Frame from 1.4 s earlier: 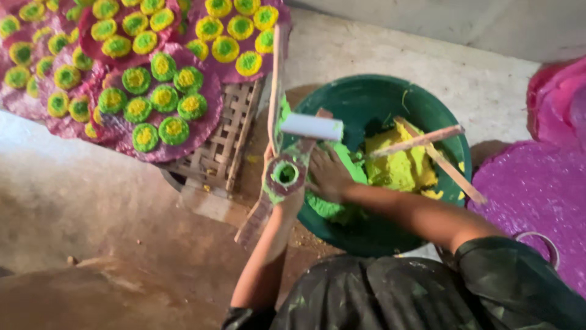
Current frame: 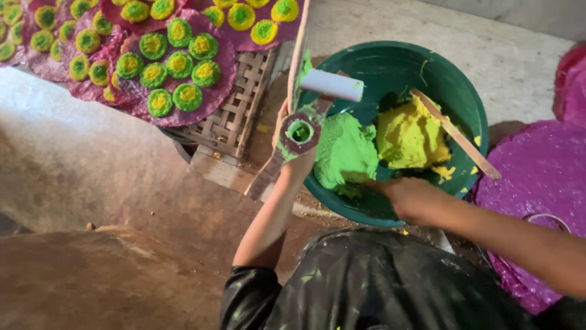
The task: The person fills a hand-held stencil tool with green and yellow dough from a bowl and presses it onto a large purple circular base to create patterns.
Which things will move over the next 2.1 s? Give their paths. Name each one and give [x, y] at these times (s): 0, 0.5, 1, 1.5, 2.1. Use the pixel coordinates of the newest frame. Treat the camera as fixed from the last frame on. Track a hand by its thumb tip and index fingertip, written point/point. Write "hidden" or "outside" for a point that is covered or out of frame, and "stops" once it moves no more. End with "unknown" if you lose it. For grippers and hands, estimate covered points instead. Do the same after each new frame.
wooden dough press with white plunger: [299, 132] [346, 157] [315, 153] [305, 145] [329, 153]
long wooden spatula: [403, 192] [475, 148] [479, 145] [494, 141] [497, 139]
small lump of green dough: hidden [363, 154] [321, 153] [310, 140] [340, 152]
left hand: [319, 120]/[297, 96] [358, 168]/[352, 129] [328, 157]/[318, 124] [335, 144]/[323, 112] [351, 172]/[346, 131]
right hand: [396, 202]/[365, 178] [447, 160]/[434, 153] [453, 165]/[430, 153] [477, 157]/[450, 141] [421, 170]/[412, 158]

